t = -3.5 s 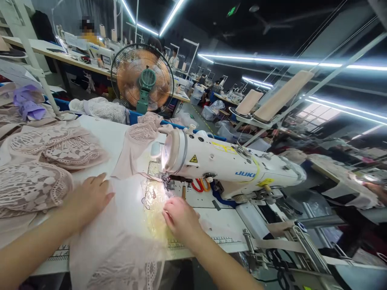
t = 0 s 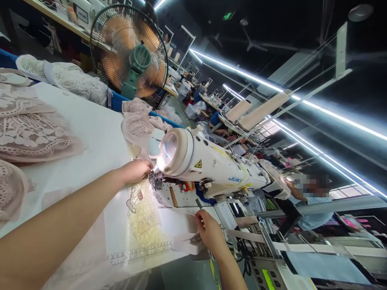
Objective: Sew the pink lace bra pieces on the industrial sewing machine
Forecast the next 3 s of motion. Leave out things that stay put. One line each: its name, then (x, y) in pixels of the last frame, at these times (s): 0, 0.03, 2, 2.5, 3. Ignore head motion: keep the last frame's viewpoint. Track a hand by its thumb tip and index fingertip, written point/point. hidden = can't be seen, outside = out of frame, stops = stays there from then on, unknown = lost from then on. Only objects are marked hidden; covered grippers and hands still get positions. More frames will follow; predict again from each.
pink elastic band: (187, 213) (188, 213) (177, 211) (175, 211) (182, 219)
right hand: (197, 218)/(195, 220) (197, 217)/(195, 219) (188, 214)/(185, 218) (183, 214)/(182, 217) (190, 226)/(191, 226)

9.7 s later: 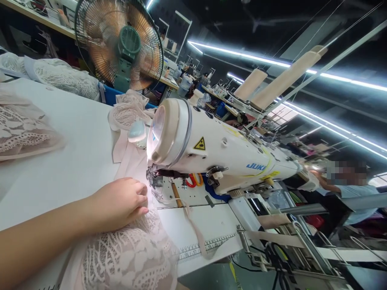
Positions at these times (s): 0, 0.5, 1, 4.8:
pink lace bra piece: (127, 250) (129, 242) (130, 234) (35, 281)

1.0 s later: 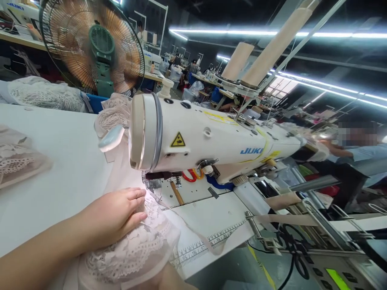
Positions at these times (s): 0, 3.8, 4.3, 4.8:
pink lace bra piece: (130, 246) outside outside outside
left hand: (143, 212)/(144, 210) outside outside (133, 252)/(133, 216)

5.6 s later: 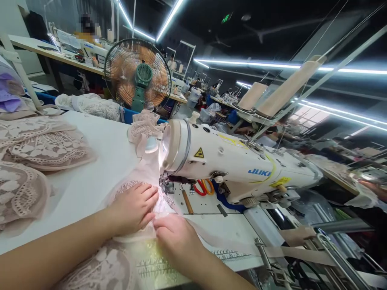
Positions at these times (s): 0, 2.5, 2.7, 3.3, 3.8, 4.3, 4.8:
pink lace bra piece: (124, 238) (113, 226) (122, 226) (125, 213) (127, 206) (126, 194) (129, 188)
left hand: (156, 211)/(161, 195) (158, 231)/(152, 220) (160, 228)/(160, 201) (159, 224)/(160, 197) (156, 212)/(159, 189) (149, 220)/(162, 214) (152, 206)/(162, 204)
right hand: (161, 233)/(156, 238) (161, 233)/(152, 232) (169, 227)/(162, 228) (169, 225)/(163, 224) (167, 216)/(162, 213) (166, 215)/(161, 208) (168, 215)/(163, 206)

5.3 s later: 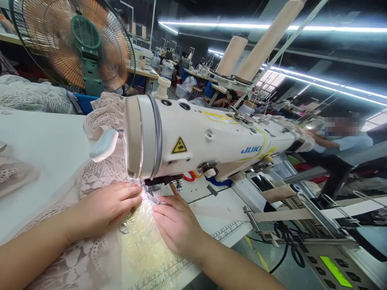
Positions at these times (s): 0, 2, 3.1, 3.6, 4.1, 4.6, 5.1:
pink lace bra piece: (94, 209) (126, 220) (106, 225) (109, 230) (107, 229) (107, 236) (112, 231)
right hand: (159, 221)/(151, 217) outside (141, 246)/(142, 231) (143, 244)/(143, 228) (144, 245)/(142, 232) (146, 248)/(141, 235) (151, 247)/(148, 233)

